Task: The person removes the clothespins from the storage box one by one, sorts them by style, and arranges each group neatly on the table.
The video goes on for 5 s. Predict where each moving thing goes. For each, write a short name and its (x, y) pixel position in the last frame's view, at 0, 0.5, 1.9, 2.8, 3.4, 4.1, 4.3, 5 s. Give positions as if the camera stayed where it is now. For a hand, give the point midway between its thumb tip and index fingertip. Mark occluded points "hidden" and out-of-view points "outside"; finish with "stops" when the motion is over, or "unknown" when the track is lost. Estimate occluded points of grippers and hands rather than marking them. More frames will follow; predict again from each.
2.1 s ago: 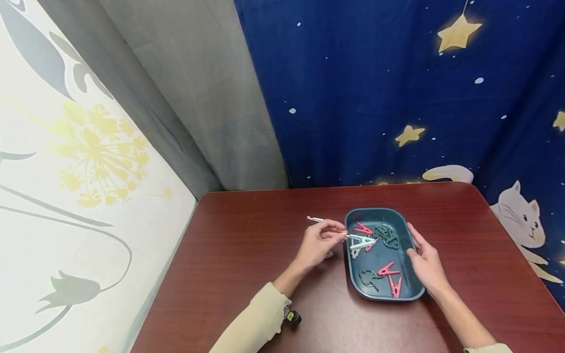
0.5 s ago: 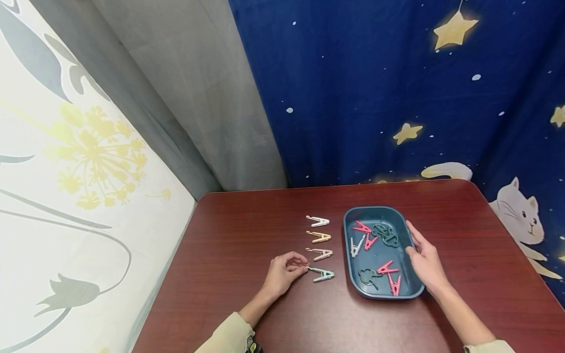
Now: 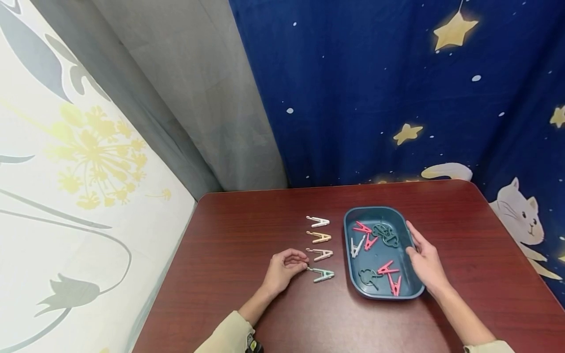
pale gray clothespin: (356, 247) (356, 247) hidden (392, 256) (396, 260) (401, 277) (401, 280) (397, 280)
red clothespin: (370, 242) (370, 242) (370, 242) (389, 245) (392, 246) (395, 253) (395, 254) (396, 267)
left hand: (302, 262) (326, 225) (364, 234) (379, 247) (380, 250) (387, 258) stops

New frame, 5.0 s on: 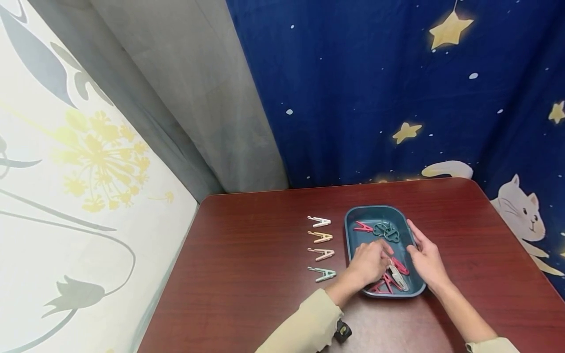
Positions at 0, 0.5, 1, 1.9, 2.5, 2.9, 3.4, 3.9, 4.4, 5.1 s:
pale gray clothespin: (398, 278) (386, 273) (364, 262) (330, 275) (323, 295) (323, 296) (323, 296) (312, 290) stops
left hand: (387, 258) (376, 261) (356, 252) (313, 268) (303, 287) (304, 290) (304, 288) (300, 241) (337, 215) (389, 234)

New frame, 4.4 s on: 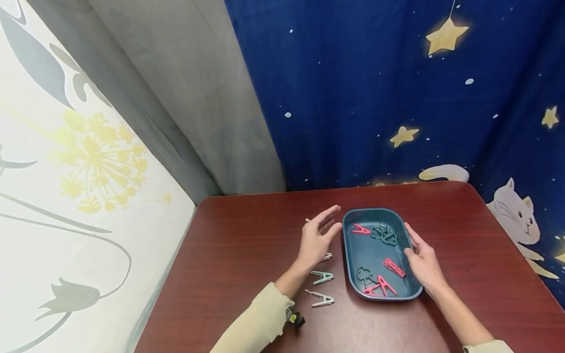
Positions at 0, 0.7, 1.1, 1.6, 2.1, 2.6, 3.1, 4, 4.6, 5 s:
red clothespin: (395, 268) (395, 268) (395, 268) (396, 268) (398, 267) (399, 261) (372, 227) (310, 217) (298, 229) (299, 231)
left hand: (335, 217) (386, 237) (388, 252) (391, 259) (395, 261) (394, 253) (363, 222) (298, 213) (287, 225) (288, 226)

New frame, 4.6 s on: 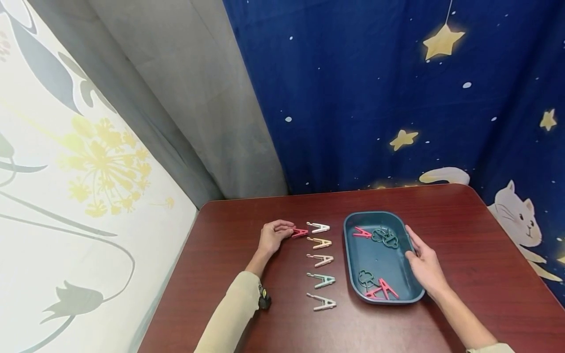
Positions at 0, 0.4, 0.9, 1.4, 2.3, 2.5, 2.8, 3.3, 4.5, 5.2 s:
red clothespin: (362, 232) (362, 232) (362, 232) (362, 232) (362, 232) (362, 232) (362, 232) (366, 233) (382, 246) (389, 246)
left hand: (288, 228) (289, 229) (288, 228) (285, 214) (357, 209) (360, 213) (362, 218) (362, 225) (375, 241) (378, 240)

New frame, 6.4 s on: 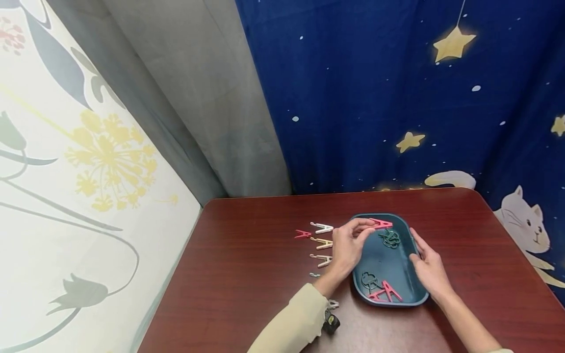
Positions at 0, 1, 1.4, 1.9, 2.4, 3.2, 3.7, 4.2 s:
red clothespin: (382, 225) (310, 226) (304, 239) (302, 248) stops
left hand: (371, 226) (299, 230) (292, 242) (291, 249) (292, 250) (325, 216) (381, 230) (402, 274)

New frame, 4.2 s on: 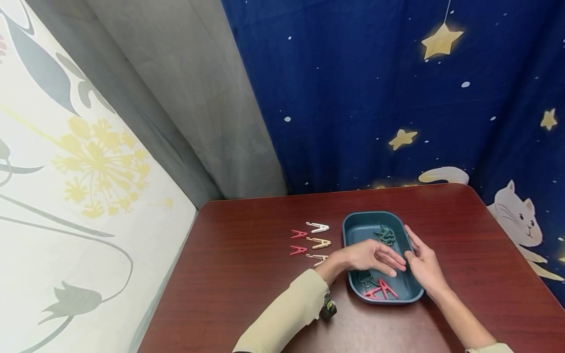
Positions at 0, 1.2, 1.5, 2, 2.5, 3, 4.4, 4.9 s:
red clothespin: (387, 288) (388, 291) (391, 285) (386, 268) (360, 243) (326, 234) (293, 271) (295, 272)
left hand: (397, 272) (393, 295) (399, 285) (391, 263) (355, 237) (318, 230) (286, 269) (288, 270)

